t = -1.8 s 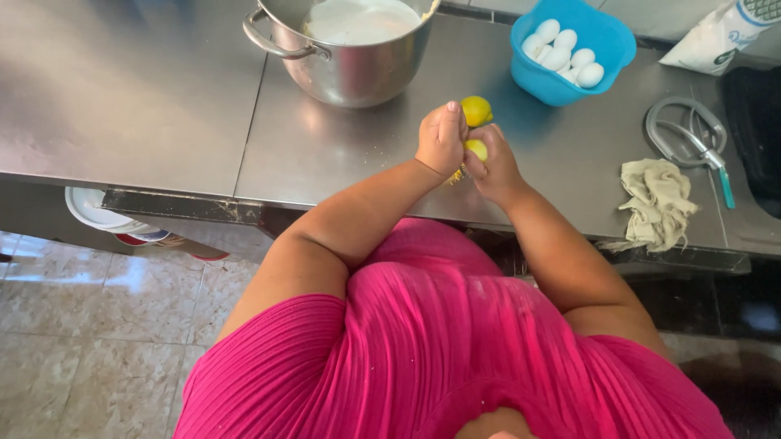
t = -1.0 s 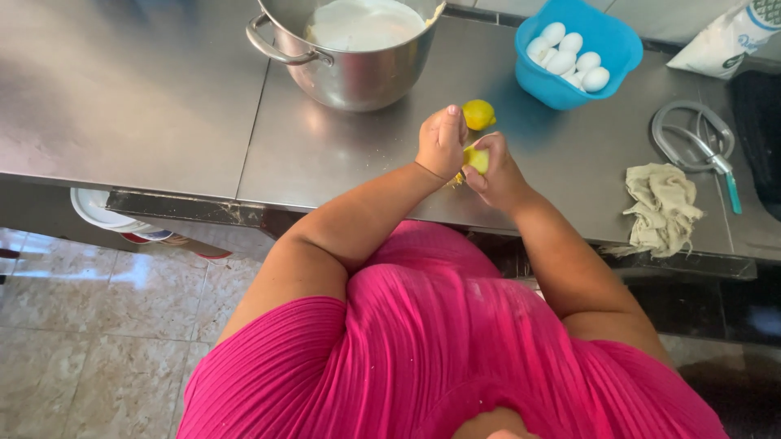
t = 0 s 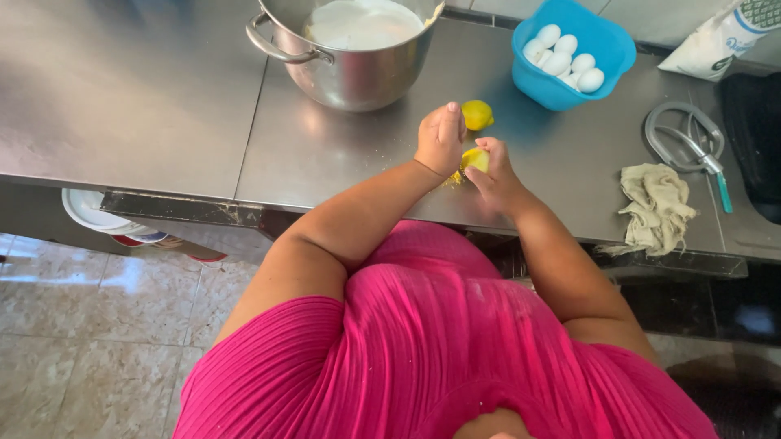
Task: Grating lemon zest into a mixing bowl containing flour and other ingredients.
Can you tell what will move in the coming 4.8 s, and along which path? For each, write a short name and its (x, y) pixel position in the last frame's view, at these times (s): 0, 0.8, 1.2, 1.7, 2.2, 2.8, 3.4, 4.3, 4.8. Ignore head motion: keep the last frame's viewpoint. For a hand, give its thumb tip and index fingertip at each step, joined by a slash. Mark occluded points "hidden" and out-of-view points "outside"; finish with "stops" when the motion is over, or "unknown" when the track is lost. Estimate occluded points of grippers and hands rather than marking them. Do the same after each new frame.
right hand: (472, 168)/(483, 142) (469, 158)/(471, 145) (464, 155)/(468, 142) (464, 155)/(465, 141) (466, 162)/(468, 146) (464, 167)/(470, 143) (463, 144)/(468, 130) (460, 169)/(464, 154) (485, 163)/(484, 137)

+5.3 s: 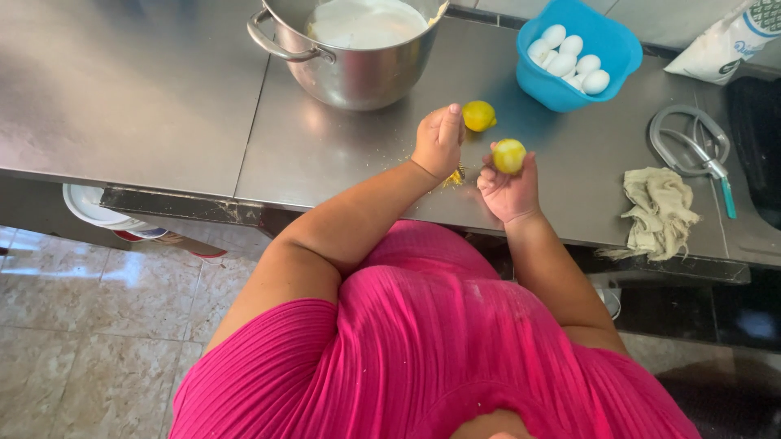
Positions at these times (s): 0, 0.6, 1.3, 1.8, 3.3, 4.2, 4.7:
yellow lemon: (509, 156) (505, 158) (501, 157) (474, 161) (470, 152) (471, 166) (471, 163)
right hand: (531, 152)/(496, 144) (531, 151)/(495, 140) (519, 153)/(501, 150) (478, 151)/(473, 139) (462, 154)/(464, 137) (459, 171)/(463, 153) (470, 162)/(470, 147)

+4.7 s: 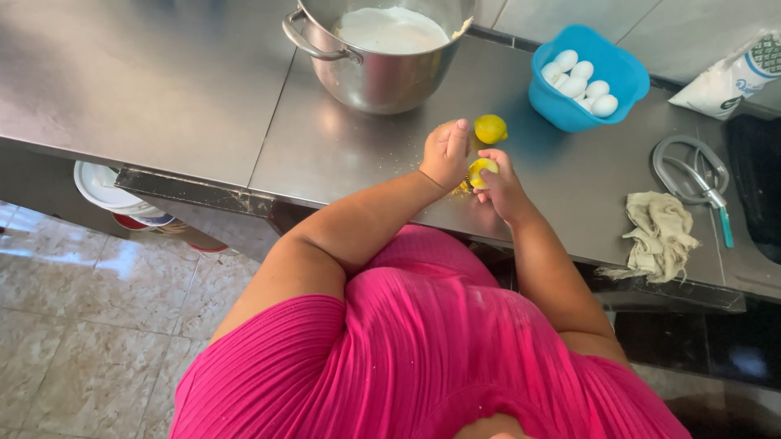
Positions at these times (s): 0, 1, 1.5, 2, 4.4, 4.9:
right hand: (483, 171)/(483, 157) (469, 158)/(472, 149) stops

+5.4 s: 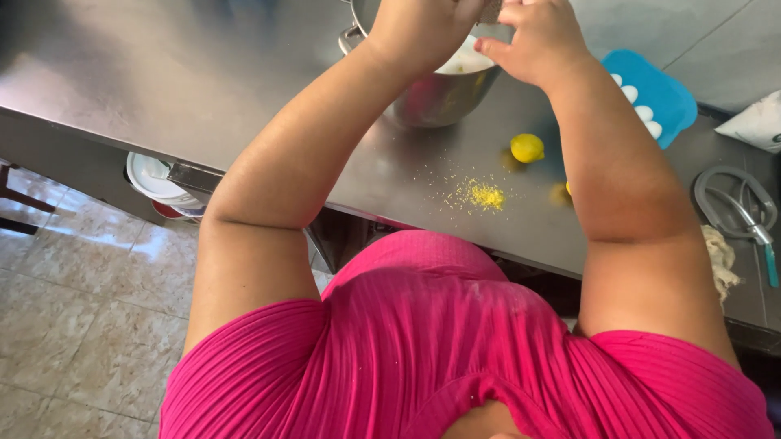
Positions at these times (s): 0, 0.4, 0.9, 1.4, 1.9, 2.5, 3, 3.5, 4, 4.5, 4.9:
yellow lemon: (527, 148) (527, 148) (533, 157) (526, 177) (523, 176) (516, 177) (507, 163) (497, 151) (499, 153) (508, 160) (508, 176)
small flat metal grater: hidden (476, 130) (483, 181) (479, 181) (482, 178) (488, 163) (487, 158) (482, 151) (482, 155) (487, 148) (487, 157)
left hand: outside/(446, 16) (463, 129)/(452, 127) (464, 180)/(458, 177) (449, 195)/(458, 175) (465, 192)/(469, 168) (472, 136)/(476, 152) (467, 120)/(474, 146) (467, 123)/(477, 147) (461, 113)/(473, 141) stops
right hand: (477, 46)/(499, 33) (533, 124)/(536, 106) (519, 165)/(539, 146) (517, 182)/(526, 160) (515, 181)/(523, 160) (509, 181)/(517, 162) (509, 167)/(508, 147) (486, 156)/(495, 136) (496, 150)/(497, 137) (496, 162)/(501, 149) (494, 177)/(503, 159)

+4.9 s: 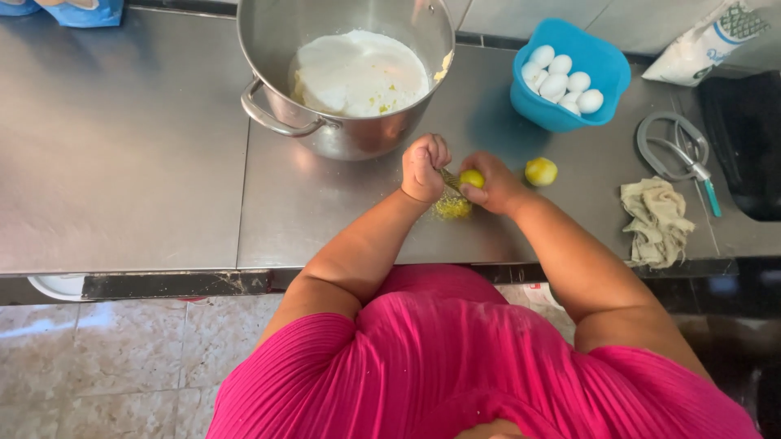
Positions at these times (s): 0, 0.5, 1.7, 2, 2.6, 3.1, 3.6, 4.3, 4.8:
yellow lemon: (471, 180) (458, 174) (467, 165) (466, 165) (461, 168) (476, 176) (457, 175) (463, 172) (466, 171)
right hand: (456, 184)/(461, 161) (452, 180)/(455, 156) (483, 152)/(469, 144) (472, 155)/(464, 145) (456, 164)/(460, 156) (462, 174)/(467, 166) (457, 164)/(461, 167) (459, 169)/(464, 172) (481, 143)/(471, 148)

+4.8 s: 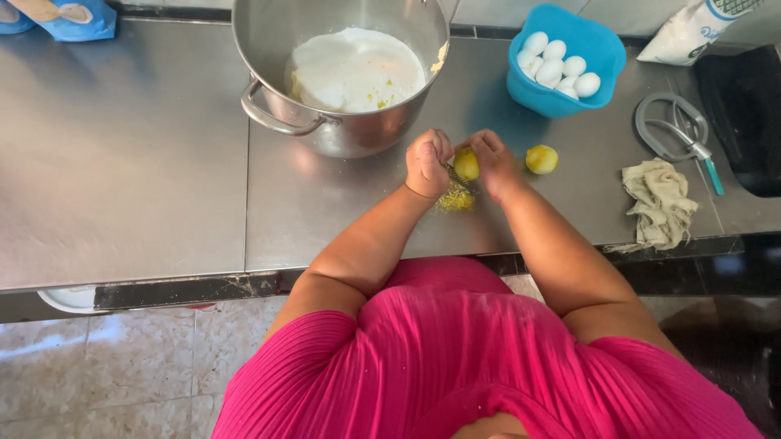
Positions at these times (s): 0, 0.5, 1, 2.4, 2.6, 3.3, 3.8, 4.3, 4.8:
right hand: (480, 135)/(470, 141) (463, 155)/(463, 145) (453, 167)/(457, 155) (476, 146)/(465, 148) (490, 143)/(474, 142) (448, 172)/(457, 144) (453, 178)/(459, 150) (462, 182)/(473, 158) (463, 171)/(464, 156)

